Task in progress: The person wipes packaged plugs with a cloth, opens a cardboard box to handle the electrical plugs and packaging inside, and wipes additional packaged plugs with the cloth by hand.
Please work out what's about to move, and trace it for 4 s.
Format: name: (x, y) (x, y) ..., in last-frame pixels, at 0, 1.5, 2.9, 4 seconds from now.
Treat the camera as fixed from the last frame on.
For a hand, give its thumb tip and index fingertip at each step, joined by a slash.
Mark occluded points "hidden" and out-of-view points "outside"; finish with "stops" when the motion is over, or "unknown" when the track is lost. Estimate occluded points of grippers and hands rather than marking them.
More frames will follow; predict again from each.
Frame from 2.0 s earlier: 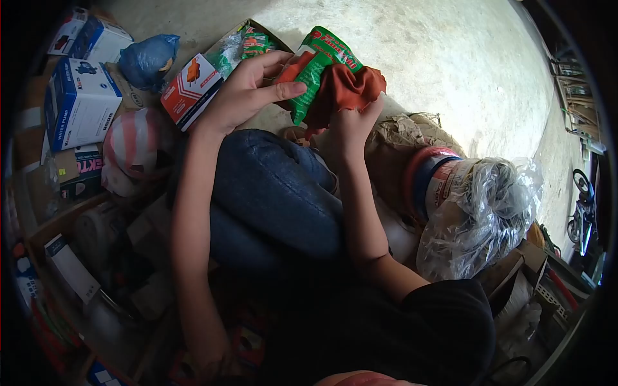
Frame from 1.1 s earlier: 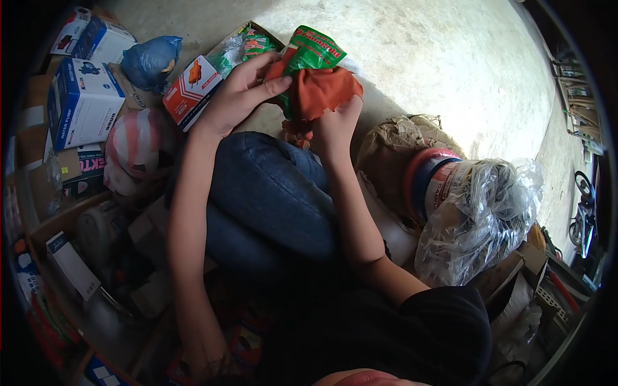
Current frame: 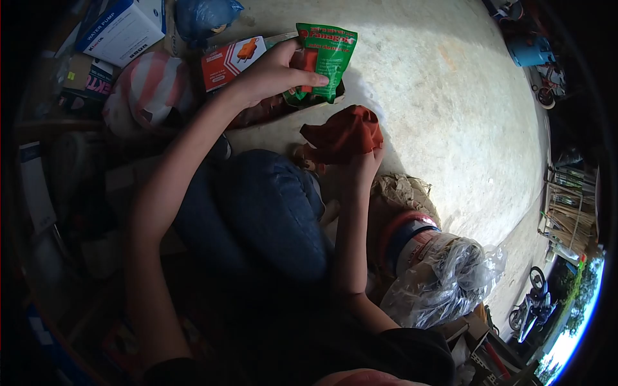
red-orange cloth: (346, 133) (349, 116) (334, 123) (344, 117)
green packaged plug: (322, 63) (341, 72) (335, 74) (342, 69)
left hand: (327, 85)/(326, 61) (345, 90)/(339, 76) (350, 80)/(348, 71) (349, 86)/(343, 67)
right hand: (358, 122)/(354, 112) (355, 104)/(357, 100) (362, 104)/(353, 94) (362, 109)/(364, 98)

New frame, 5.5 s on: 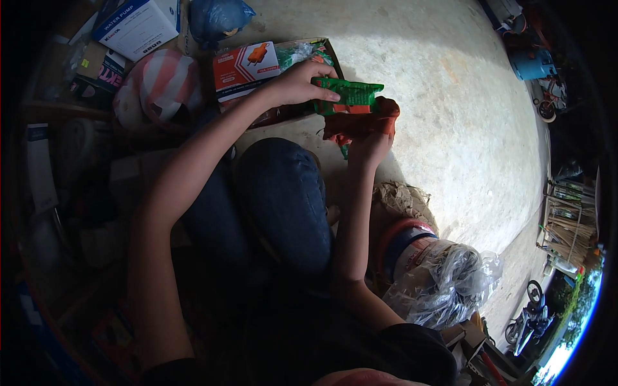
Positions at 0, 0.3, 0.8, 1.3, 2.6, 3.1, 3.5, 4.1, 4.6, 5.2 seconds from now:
red-orange cloth: (365, 122) (362, 121) (362, 119) (347, 119) (375, 115) (363, 116) (375, 116) (359, 119) (347, 125) (362, 131)
green packaged plug: (348, 97) (345, 104) (338, 108) (333, 107) (346, 118) (347, 103) (345, 114) (341, 75) (346, 82) (366, 96)
left hand: (339, 99)/(336, 86) (339, 107)/(339, 92) (345, 119)/(335, 105) (345, 112)/(339, 111) (355, 132)/(343, 118) (360, 113)/(343, 109) (359, 125)/(341, 114) (345, 66)/(341, 62) (354, 72)/(350, 66) (348, 99)/(338, 77)
right hand: (393, 109)/(388, 101) (374, 110)/(368, 102) (362, 119)/(364, 105) (351, 111)/(346, 101) (377, 110)/(373, 108) (372, 110)/(369, 106) (372, 114)/(369, 110) (373, 111)/(369, 103) (360, 107)/(354, 105) (382, 117)/(377, 116)

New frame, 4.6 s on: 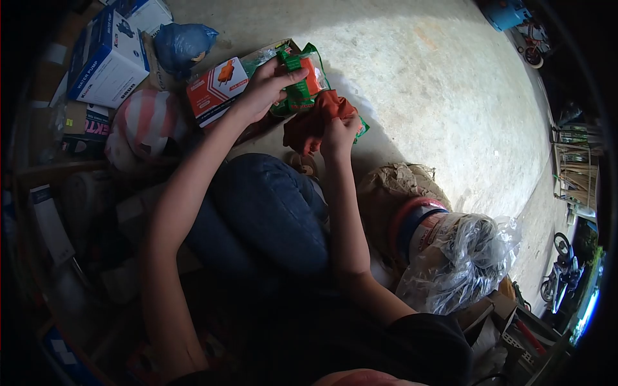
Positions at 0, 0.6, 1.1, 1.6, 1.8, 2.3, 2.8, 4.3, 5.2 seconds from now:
red-orange cloth: (317, 121) (336, 122) (347, 140) (320, 71) (319, 74) (359, 57) (498, 45) (384, 188) (381, 142)
green packaged plug: (301, 79) (331, 86) (353, 122) hidden hidden hidden hidden hidden hidden
large open cardboard box: (253, 91) (253, 91) (253, 91) (253, 96) (253, 94) (251, 81) (157, 160) (241, 240) (224, 280)
left hand: (304, 68)/(302, 62) (308, 95)/(297, 76) (183, 117)/(182, 124) (215, 130)/(211, 125) (209, 128)/(206, 124) (178, 108)/(182, 106) (42, 210)/(49, 190) (164, 268)/(165, 264) (154, 360)/(149, 322)
right hand: (324, 99)/(319, 100) (352, 103)/(347, 103) (366, 119)/(371, 124) (315, 78)/(319, 76) (315, 75)/(318, 74) (338, 44)/(348, 44) outside (390, 191)/(387, 190) (336, 197)/(332, 135)

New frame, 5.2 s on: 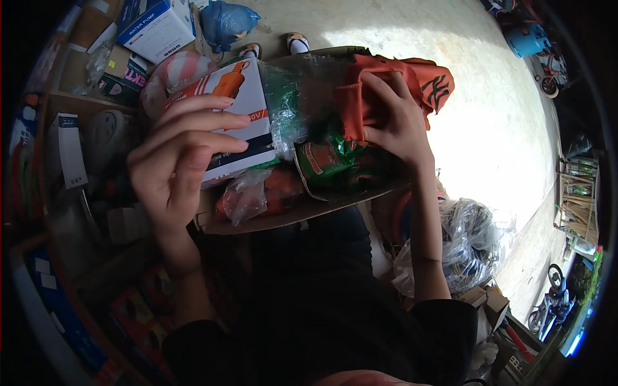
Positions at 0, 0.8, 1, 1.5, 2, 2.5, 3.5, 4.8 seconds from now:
red-orange cloth: (396, 87) (429, 100) (366, 90) (363, 103) (365, 109) (382, 97) (388, 104) (378, 104)
green packaged plug: hidden (392, 65) (299, 83) (305, 97) (314, 112) (312, 98) (342, 78) (322, 100)
left hand: (214, 150)/(237, 110) (307, 87)/(305, 58) (296, 86)/(292, 66) (314, 109)/(312, 91) (328, 127)/(323, 108) (310, 103)/(307, 86) (200, 216)/(163, 226) (319, 103)/(302, 74)
right hand: (362, 125)/(365, 77) (448, 83)/(421, 58) (358, 90)/(357, 71) (340, 113)/(336, 91) (351, 118)/(345, 96) (384, 89)/(376, 76) (394, 87)/(386, 77) (382, 100)/(369, 83)

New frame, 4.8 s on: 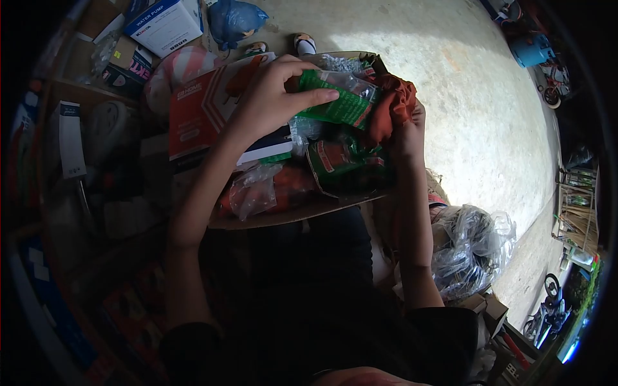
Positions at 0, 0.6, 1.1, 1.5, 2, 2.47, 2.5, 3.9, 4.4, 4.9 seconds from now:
red-orange cloth: (391, 106) (392, 106) (381, 103) (364, 92) (334, 91) (368, 95) (367, 96) (396, 132) (400, 136) (377, 100)
green packaged plug: (336, 98) (337, 97) (329, 91) (311, 116) (291, 121) (320, 104) (320, 105) (414, 109) (384, 116) hidden
large open cardboard box: (290, 150) (290, 150) (290, 150) (290, 150) (290, 150) (290, 150) (290, 150) (290, 150) (290, 150) (276, 128)
left hand: (334, 101)/(317, 72) (321, 79)/(330, 78) (322, 79)/(330, 69) (308, 102)/(314, 75) (289, 118)/(289, 74) (323, 100)/(320, 72) (324, 101)/(322, 71) (283, 80)/(293, 67) (260, 72)/(275, 81) (437, 164)/(468, 291)
right hand: (396, 101)/(382, 85) (383, 105)/(387, 93) (370, 119)/(377, 95) (361, 103)/(358, 87) (324, 93)/(326, 79) (355, 97)/(349, 82) (356, 98)/(349, 83) (420, 134)/(422, 127) (408, 133)/(405, 132) (376, 112)/(386, 92)

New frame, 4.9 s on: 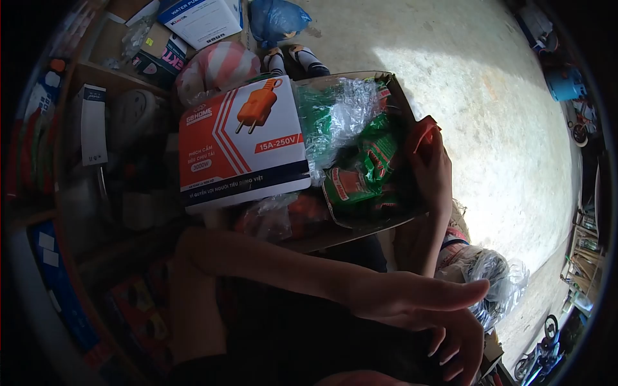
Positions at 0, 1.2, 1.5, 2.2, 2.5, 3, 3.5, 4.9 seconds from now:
red-orange cloth: (421, 137) (421, 152) (423, 151) (422, 165) (464, 186) (397, 226) (378, 241) (378, 241)
large open cardboard box: (314, 162) (305, 167) (304, 170) (301, 187) stops
orange and white plug box: (243, 143) (243, 143) (243, 143) (241, 138) (240, 147) (241, 136) (231, 146) (255, 132)
left hand: (479, 274)/(464, 375) (124, 327)/outside outside (248, 183)/(243, 157) (232, 198)/(186, 157) (193, 165)/(189, 151) (202, 179)/(172, 140) (191, 91)/(200, 85)
right hand: (417, 149)/(430, 128) (419, 152)/(424, 133) (424, 158)/(429, 142) (421, 164)/(427, 153) (486, 171)/(493, 157) (436, 190)/(430, 156) (290, 154)/(264, 130) (276, 61)/(301, 77)

